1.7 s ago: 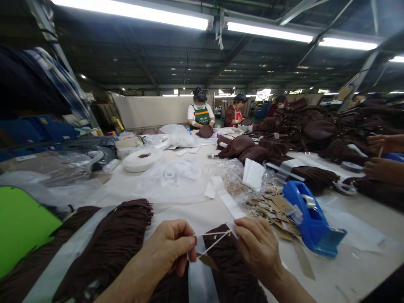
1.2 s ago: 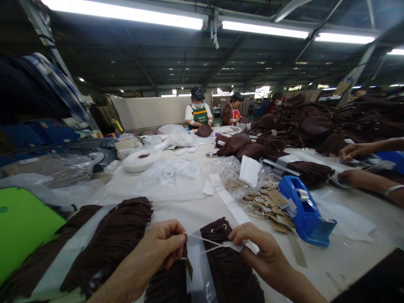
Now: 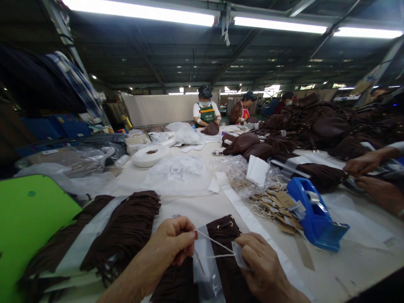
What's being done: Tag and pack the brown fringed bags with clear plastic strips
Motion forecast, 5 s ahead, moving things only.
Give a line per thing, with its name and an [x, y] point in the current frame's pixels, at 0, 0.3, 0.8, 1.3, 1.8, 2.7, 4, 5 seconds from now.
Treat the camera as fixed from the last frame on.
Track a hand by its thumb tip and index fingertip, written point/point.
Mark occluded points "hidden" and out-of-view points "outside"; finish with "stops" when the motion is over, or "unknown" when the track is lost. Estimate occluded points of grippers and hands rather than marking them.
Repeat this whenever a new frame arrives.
brown fringed bag with clear plastic band: [208, 265] [208, 265] [208, 265] [208, 265] [208, 265] [205, 256] [201, 249] [206, 244]
brown cardboard hang tag with white string: [198, 265] [198, 263] [186, 275] [207, 251] [186, 250] hidden hidden [200, 220]
coiled bag strap wrapped in plastic: hidden hidden hidden [179, 222] [179, 222] [179, 222] [171, 212] [161, 217]
left hand: [202, 232]/[196, 240] [199, 231]/[194, 240] [200, 223]/[196, 231] [176, 215]/[174, 225] [187, 228]/[193, 236] [164, 233]/[167, 237] [163, 220]/[165, 227] [159, 225]/[162, 229]
right hand: [246, 257]/[241, 264] [237, 261]/[234, 258] [191, 295]/[198, 246] [215, 253]/[209, 259] [180, 257]/[183, 216] [176, 225]/[174, 233] [173, 228]/[173, 238] [175, 231]/[174, 239]

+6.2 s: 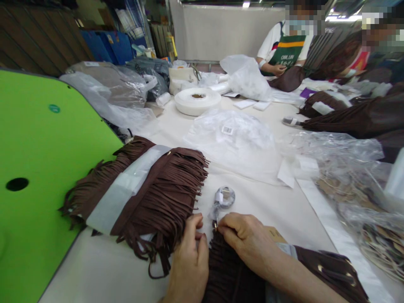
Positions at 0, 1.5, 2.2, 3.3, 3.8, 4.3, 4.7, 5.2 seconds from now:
brown fringed bag with clear plastic band: [278, 282] [274, 286] [272, 290] [268, 291] [268, 293] [270, 293] [268, 290] [271, 291]
brown cardboard hang tag with white string: [275, 235] [267, 232] [267, 233] [266, 237] hidden hidden hidden hidden
left hand: [202, 233]/[204, 218] [201, 231]/[207, 218] [202, 227]/[212, 232] [199, 232]/[210, 236] [202, 233]/[209, 236] [203, 233]/[209, 238] [205, 238]/[211, 240] [210, 244]/[210, 242]
right hand: [222, 228]/[221, 239] [221, 226]/[218, 233] [222, 226]/[218, 233] [221, 227]/[217, 233] [218, 232]/[212, 235] [218, 230]/[211, 234] [219, 226]/[213, 231] [240, 217]/[235, 227]

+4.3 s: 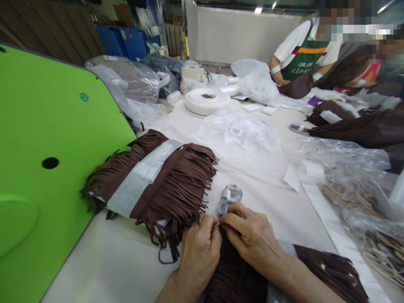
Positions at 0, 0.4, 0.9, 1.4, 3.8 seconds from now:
brown fringed bag with clear plastic band: [278, 282] [277, 278] [280, 280] [280, 280] [296, 296]
coiled bag strap wrapped in plastic: [232, 195] [232, 195] [232, 195] [232, 195] [242, 214]
left hand: [211, 225]/[217, 231] [213, 230]/[219, 232] [222, 234]/[220, 233] [221, 223]/[219, 228] [219, 267]/[240, 250]
right hand: [227, 223]/[220, 227] [228, 220]/[222, 224] [248, 213]/[243, 222] [254, 207]/[241, 204] [247, 225]/[256, 232]

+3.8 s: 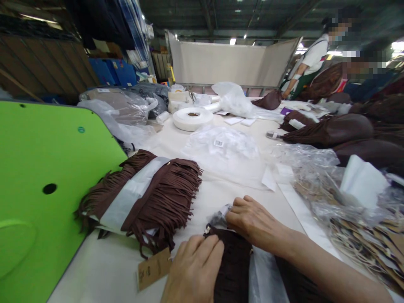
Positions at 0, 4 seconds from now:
right hand: [229, 226]/[236, 231] [245, 244]/[246, 258]

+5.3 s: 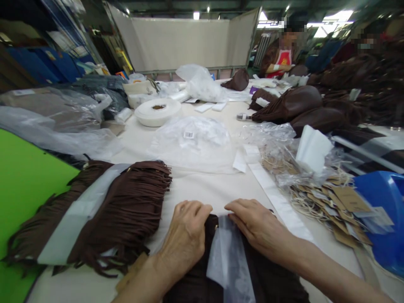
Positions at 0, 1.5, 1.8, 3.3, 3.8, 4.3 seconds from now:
brown fringed bag with clear plastic band: [230, 269] outside outside [227, 262] [177, 243] [80, 206]
brown cardboard hang tag with white string: [133, 274] [133, 274] [133, 274] [166, 236] hidden hidden
left hand: [199, 224]/[212, 215] [212, 261]/[222, 249] [232, 248]/[232, 228] unknown
right hand: [229, 214]/[224, 216] outside outside [221, 219]/[217, 214] unknown

